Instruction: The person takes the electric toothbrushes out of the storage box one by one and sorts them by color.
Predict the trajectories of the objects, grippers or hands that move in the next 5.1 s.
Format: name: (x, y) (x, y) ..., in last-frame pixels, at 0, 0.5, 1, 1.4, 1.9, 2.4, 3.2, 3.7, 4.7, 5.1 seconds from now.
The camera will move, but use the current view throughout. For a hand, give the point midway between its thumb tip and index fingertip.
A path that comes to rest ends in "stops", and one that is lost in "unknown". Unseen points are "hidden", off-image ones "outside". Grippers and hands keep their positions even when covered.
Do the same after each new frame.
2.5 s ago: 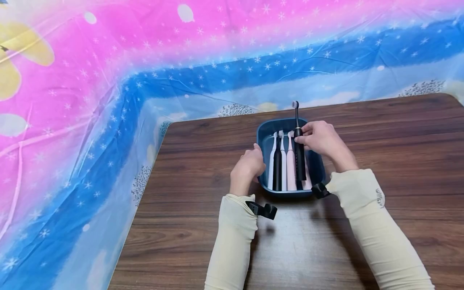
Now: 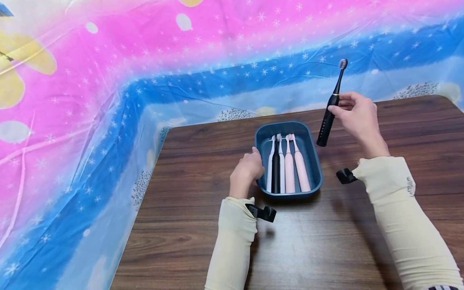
black electric toothbrush with gold ring: (331, 108) (340, 106) (347, 107) (346, 108) stops
right hand: (324, 102) (332, 102) (339, 103) (338, 104) (336, 105) (335, 106) (335, 108) (334, 109) (347, 109) (343, 111)

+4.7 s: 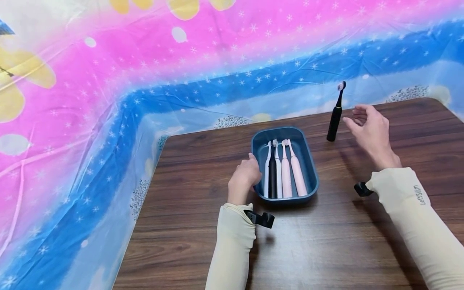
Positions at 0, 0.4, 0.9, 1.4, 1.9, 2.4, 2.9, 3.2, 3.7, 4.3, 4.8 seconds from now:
right hand: (339, 113) (335, 116) (320, 121) (302, 127) (288, 135) (279, 147) (271, 158) (268, 162) (265, 164) (262, 164) (261, 164)

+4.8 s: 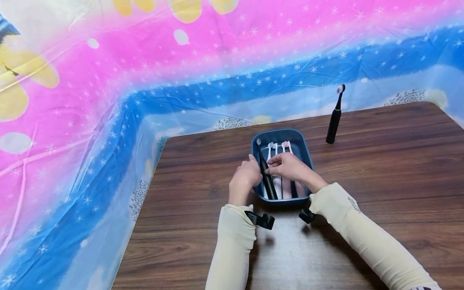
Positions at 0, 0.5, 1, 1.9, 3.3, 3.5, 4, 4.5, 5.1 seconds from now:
plain black electric toothbrush: (265, 171) (265, 170) (266, 169) (272, 162) (293, 140) (298, 137) (310, 127) (322, 122) (336, 120)
right hand: (261, 165) (258, 165) (259, 164) (266, 156) (286, 138) (290, 136) (301, 127) (314, 123) (326, 121)

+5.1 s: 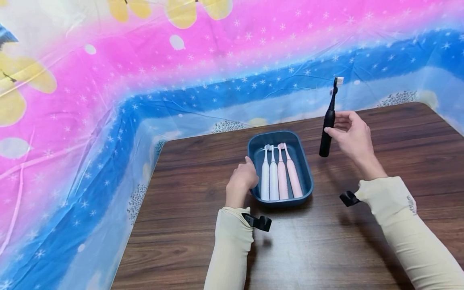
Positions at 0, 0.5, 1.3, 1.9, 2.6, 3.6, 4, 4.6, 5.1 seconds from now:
plain black electric toothbrush: (329, 121) (337, 119) (342, 119) stops
right hand: (320, 122) (329, 122) (334, 122) (335, 122) (335, 123) (334, 125) (339, 124) (339, 123) (319, 127)

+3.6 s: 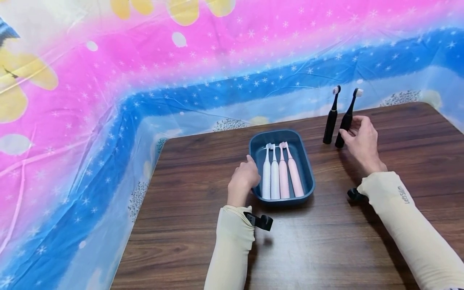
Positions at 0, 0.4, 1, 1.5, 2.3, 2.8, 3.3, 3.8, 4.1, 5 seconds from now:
right hand: (337, 125) (341, 123) (341, 122) (322, 126) (283, 143) (272, 151) (264, 162) (259, 166) (258, 165) (256, 162)

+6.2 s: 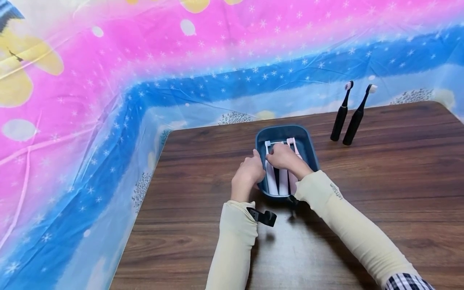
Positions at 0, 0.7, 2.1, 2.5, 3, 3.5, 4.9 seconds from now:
white electric toothbrush: (270, 168) (269, 167) (269, 166) (271, 162) (279, 154) (297, 140) (338, 126)
right hand: (264, 159) (261, 159) (260, 159) (263, 155) (273, 144) (291, 132) (331, 121)

